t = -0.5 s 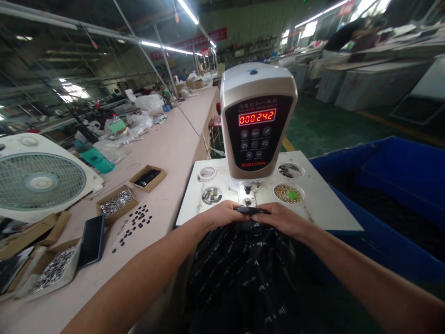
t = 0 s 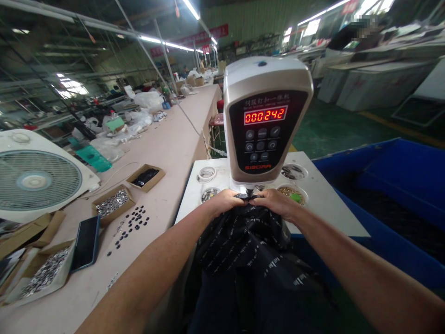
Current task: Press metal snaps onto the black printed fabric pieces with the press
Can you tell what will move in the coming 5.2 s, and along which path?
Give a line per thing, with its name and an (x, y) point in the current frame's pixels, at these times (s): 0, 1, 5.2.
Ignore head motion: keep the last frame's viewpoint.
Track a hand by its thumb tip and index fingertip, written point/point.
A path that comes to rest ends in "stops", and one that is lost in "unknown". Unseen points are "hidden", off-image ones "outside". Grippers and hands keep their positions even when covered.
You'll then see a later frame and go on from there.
right hand: (250, 202)/(250, 205) (251, 197)/(251, 197) outside

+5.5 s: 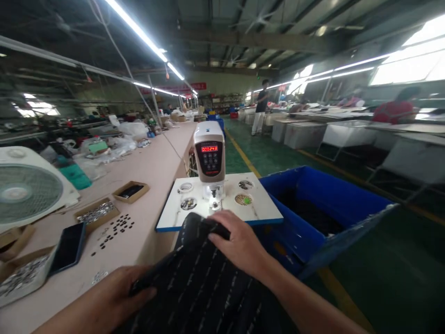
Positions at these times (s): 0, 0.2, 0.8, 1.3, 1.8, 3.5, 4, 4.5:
black printed fabric piece: (198, 283) (187, 318) (185, 293) (194, 286) (195, 290) hidden hidden hidden
small black snap cap: hidden hidden hidden hidden hidden hidden (129, 222) (138, 230)
left hand: (155, 286)/(156, 285) (164, 273)/(173, 269) (156, 264)/(159, 257) (160, 238)/(169, 232) (162, 262)/(165, 262) (198, 290)/(197, 284) unknown
right hand: (213, 234)/(206, 217) (184, 250)/(176, 210) (179, 256)/(178, 260) (173, 255)/(169, 226) (181, 257)/(183, 260) (130, 232)/(134, 234) (130, 221)/(132, 224) (136, 229)/(141, 230)

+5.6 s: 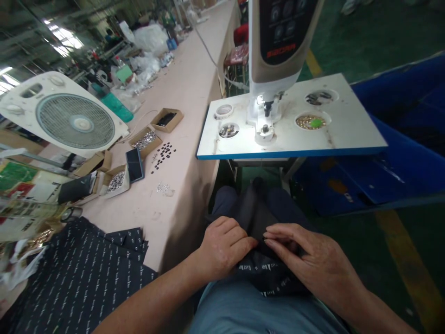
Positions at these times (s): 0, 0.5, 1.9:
left hand: (253, 249)/(257, 243) (250, 246)/(255, 243) (258, 256)/(247, 246)
right hand: (272, 238)/(265, 234) (267, 237)/(256, 226) (260, 246)/(249, 233)

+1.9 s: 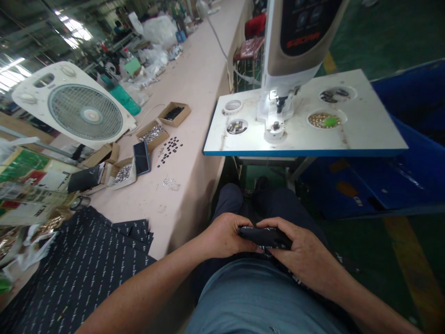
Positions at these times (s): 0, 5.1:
right hand: (267, 245)/(256, 231) (276, 112)/(289, 107)

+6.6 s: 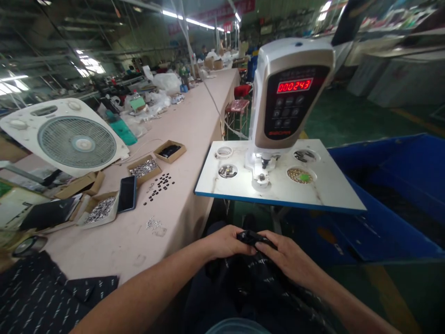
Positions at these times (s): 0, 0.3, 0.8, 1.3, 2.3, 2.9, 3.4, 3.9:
black printed fabric piece: (261, 274) (260, 266) (265, 257) (275, 224) (270, 203) (268, 204) (263, 205) (263, 202)
left hand: (256, 256)/(255, 251) (265, 237)/(262, 236) (271, 225)/(268, 226) (267, 198)/(265, 199) (264, 174)/(261, 176) (264, 174)/(259, 176) (257, 172)/(254, 175) (257, 172)/(254, 175)
right hand: (257, 241)/(252, 244) (264, 227)/(264, 238) (268, 223)/(269, 231) (275, 185)/(268, 201) (268, 169)/(269, 174) stops

